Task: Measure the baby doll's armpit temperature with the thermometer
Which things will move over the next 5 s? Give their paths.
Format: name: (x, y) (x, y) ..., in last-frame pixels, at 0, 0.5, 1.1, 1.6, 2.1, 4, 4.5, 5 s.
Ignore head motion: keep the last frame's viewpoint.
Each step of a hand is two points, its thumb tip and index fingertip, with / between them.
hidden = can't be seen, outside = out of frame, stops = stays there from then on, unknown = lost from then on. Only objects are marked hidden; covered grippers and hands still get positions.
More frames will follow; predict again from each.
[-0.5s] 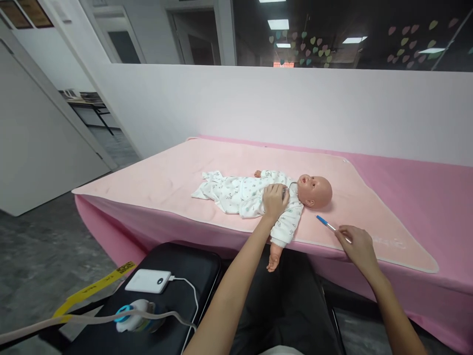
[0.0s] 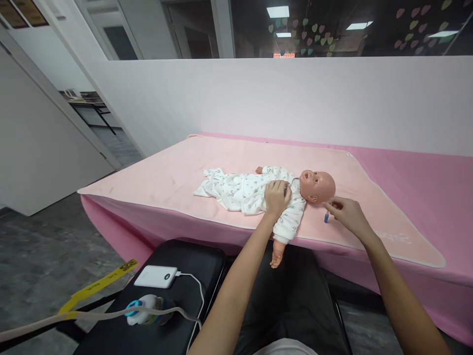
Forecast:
clear pen-like thermometer with blue cap: (329, 211) (307, 184) (311, 119) (308, 176) (299, 166) (288, 188) (418, 105) (294, 212)
right hand: (324, 203)/(331, 214) (299, 148)/(306, 163) (295, 122)/(310, 129) (294, 140)/(302, 155) (274, 176)/(283, 185) (309, 139)/(306, 157) (330, 129)/(340, 148) (296, 185)/(297, 201)

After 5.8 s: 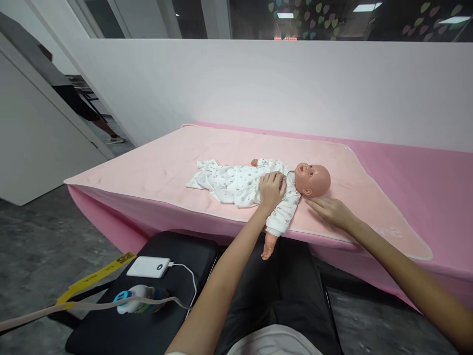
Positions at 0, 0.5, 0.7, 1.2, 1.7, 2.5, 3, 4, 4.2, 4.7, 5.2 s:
left hand: (284, 180)/(285, 178) (279, 179)/(280, 178) (279, 178)/(280, 177) (276, 180)/(277, 177) (265, 180)/(266, 178) (269, 177)/(268, 180) (266, 181)/(268, 182) (265, 184)/(268, 180) (265, 183)/(268, 179) (268, 179)/(267, 177) (248, 184)/(252, 186)

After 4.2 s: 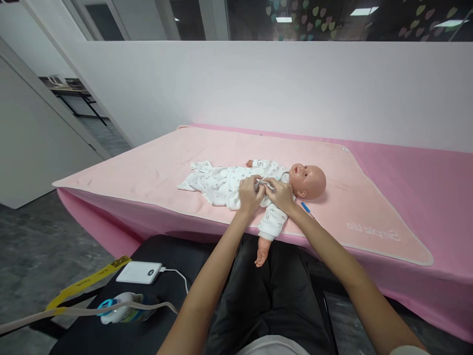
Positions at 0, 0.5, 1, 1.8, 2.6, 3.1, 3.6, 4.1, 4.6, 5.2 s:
left hand: (259, 185)/(262, 181) (261, 181)/(261, 179) (241, 187)/(246, 189) (248, 188)/(249, 188) (247, 190)/(248, 189) (246, 188)/(249, 189) (248, 190)/(250, 188) (247, 190)/(250, 187) (246, 189)/(250, 189) (241, 188)/(246, 187)

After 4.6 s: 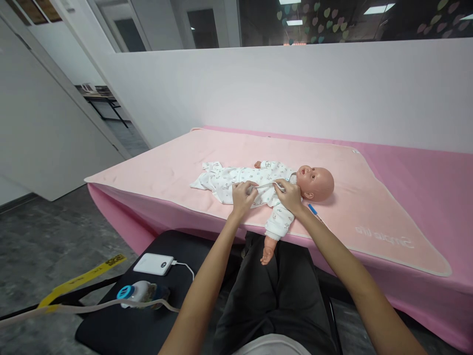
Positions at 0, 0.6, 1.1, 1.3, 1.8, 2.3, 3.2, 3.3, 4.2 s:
left hand: (253, 189)/(257, 189) (249, 188)/(254, 186) (247, 186)/(250, 187) (244, 186)/(249, 187) (259, 176)/(261, 176) (279, 183)/(279, 179) (272, 154)/(275, 155) (272, 154)/(274, 155) (260, 170)/(267, 168)
right hand: (275, 184)/(273, 184) (274, 185)/(272, 185) (279, 184)/(275, 182) (284, 183)/(277, 180) (287, 201)/(279, 199) (325, 227)/(329, 230) unknown

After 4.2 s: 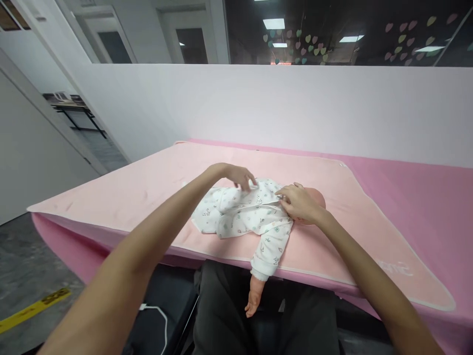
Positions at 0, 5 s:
left hand: (247, 193)/(255, 188) (264, 181)/(256, 188)
right hand: (284, 199)/(280, 202) (317, 193)/(305, 192)

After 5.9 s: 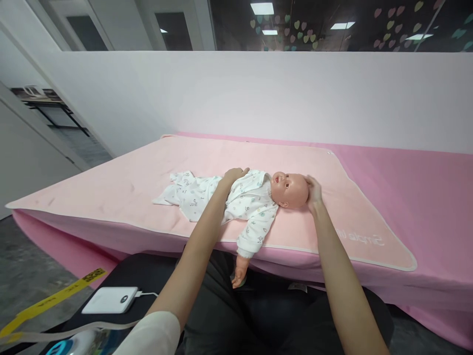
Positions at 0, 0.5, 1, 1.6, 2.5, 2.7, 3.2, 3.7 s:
right hand: (310, 176)/(301, 175) (319, 174)/(315, 169) (300, 172)/(294, 176) (317, 177)/(308, 177) (302, 175)/(287, 180) (316, 174)/(306, 173) (308, 173)/(296, 176) (302, 174)/(287, 179)

